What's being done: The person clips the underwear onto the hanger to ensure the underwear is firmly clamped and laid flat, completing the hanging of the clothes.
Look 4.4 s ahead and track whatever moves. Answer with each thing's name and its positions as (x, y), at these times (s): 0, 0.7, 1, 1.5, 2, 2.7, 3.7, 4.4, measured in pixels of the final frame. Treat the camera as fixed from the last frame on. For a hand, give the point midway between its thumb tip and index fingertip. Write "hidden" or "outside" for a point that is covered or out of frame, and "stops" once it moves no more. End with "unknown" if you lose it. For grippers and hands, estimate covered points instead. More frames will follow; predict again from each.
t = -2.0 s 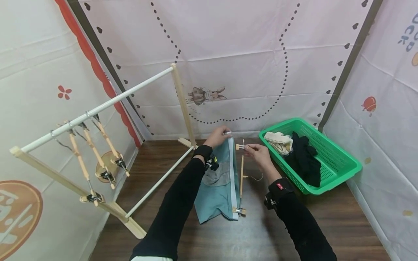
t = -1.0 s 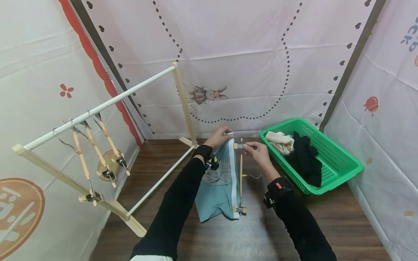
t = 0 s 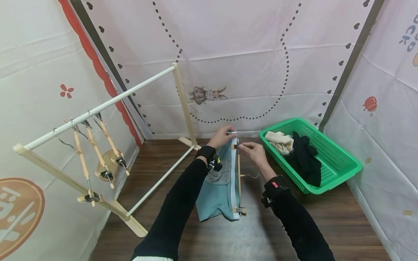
teal boxer briefs: (220, 184) (220, 185) (220, 185) (220, 185) (220, 185) (220, 184) (222, 181) (230, 171)
wooden clip hanger: (239, 176) (244, 182) (244, 183) (244, 183) (245, 183) (246, 180) (216, 153) (221, 138)
left hand: (228, 134) (208, 147) (191, 159) (146, 187) (95, 210) (91, 196) stops
right hand: (232, 144) (243, 156) (243, 164) (242, 191) (237, 192) (234, 191) (219, 162) (223, 144)

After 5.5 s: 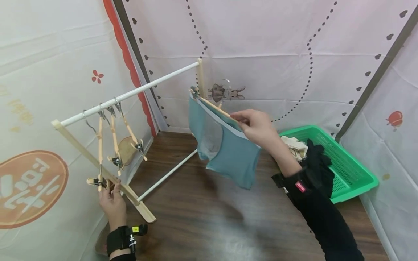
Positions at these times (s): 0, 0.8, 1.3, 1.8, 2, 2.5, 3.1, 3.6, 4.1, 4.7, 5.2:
teal boxer briefs: (223, 143) (194, 118) stops
wooden clip hanger: (217, 109) (187, 90) (185, 94) stops
left hand: (111, 178) (111, 179) (110, 179) (112, 178) (112, 178) (110, 178) (146, 180) (206, 167) (256, 153) (286, 147) (291, 146)
right hand: (226, 119) (192, 99) (191, 99) (217, 123) (231, 143) (262, 186) (294, 202) (328, 200) (322, 193) stops

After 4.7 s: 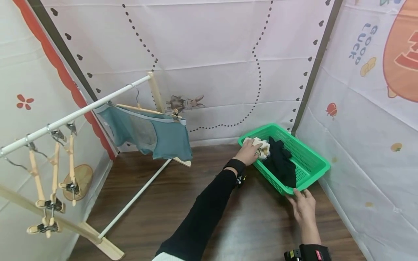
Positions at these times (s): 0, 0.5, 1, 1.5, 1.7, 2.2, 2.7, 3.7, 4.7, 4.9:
cream boxer briefs: (262, 148) (264, 148) (262, 149) (260, 149) (254, 143) (230, 157) (216, 196) (212, 196) (211, 191) (205, 191)
left hand: (251, 148) (255, 146) (252, 153) (246, 143) (240, 132) (217, 139) (200, 193) (181, 209) (181, 184) (172, 180)
right hand: (289, 185) (289, 185) (290, 184) (289, 185) (289, 185) (289, 185) (288, 185) (277, 191) (211, 209) (218, 199)

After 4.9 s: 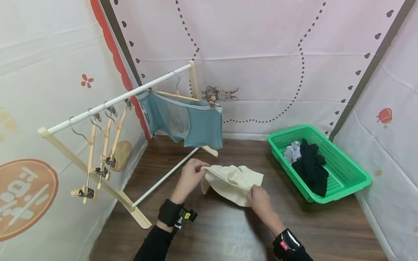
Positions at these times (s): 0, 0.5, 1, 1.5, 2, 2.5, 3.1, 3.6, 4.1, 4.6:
cream boxer briefs: (233, 183) (220, 165) (226, 185) (229, 184) (228, 184) (229, 180) stops
left hand: (200, 167) (182, 145) unknown
right hand: (242, 192) (248, 146) (243, 158) (232, 176) (233, 176) (212, 175) (167, 173) (130, 157) (108, 145) (105, 143)

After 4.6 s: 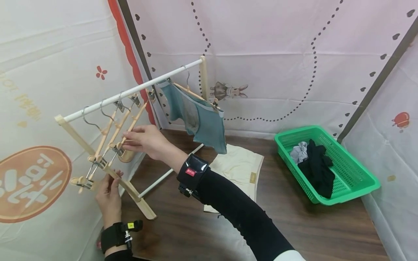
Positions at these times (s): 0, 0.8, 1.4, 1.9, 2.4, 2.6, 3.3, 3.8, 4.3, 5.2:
wooden clip hanger: (135, 121) (165, 144) (234, 184) (269, 181) (267, 181) (267, 180) (267, 180) (268, 179) (272, 183) (268, 183)
left hand: (111, 171) (111, 171) (114, 171) (114, 171) (113, 170) (117, 174) (240, 214) (244, 201) stops
right hand: (116, 135) (156, 161) (225, 199) (256, 190) (259, 190) (259, 190) (260, 201) (262, 197) (260, 202) (257, 202)

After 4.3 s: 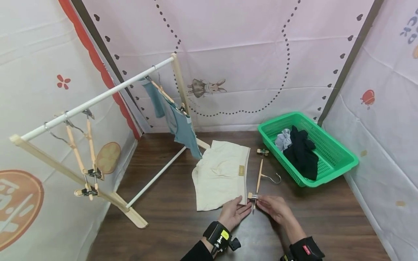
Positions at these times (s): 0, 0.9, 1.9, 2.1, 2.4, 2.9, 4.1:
cream boxer briefs: (221, 175) (221, 175) (221, 175) (221, 175) (221, 171) (220, 169) (216, 165)
left hand: (233, 196) (231, 196) (232, 193) (231, 193) (230, 194) (226, 191) (236, 154)
right hand: (250, 196) (247, 197) (245, 195) (243, 196) (241, 197) (244, 184) (246, 156)

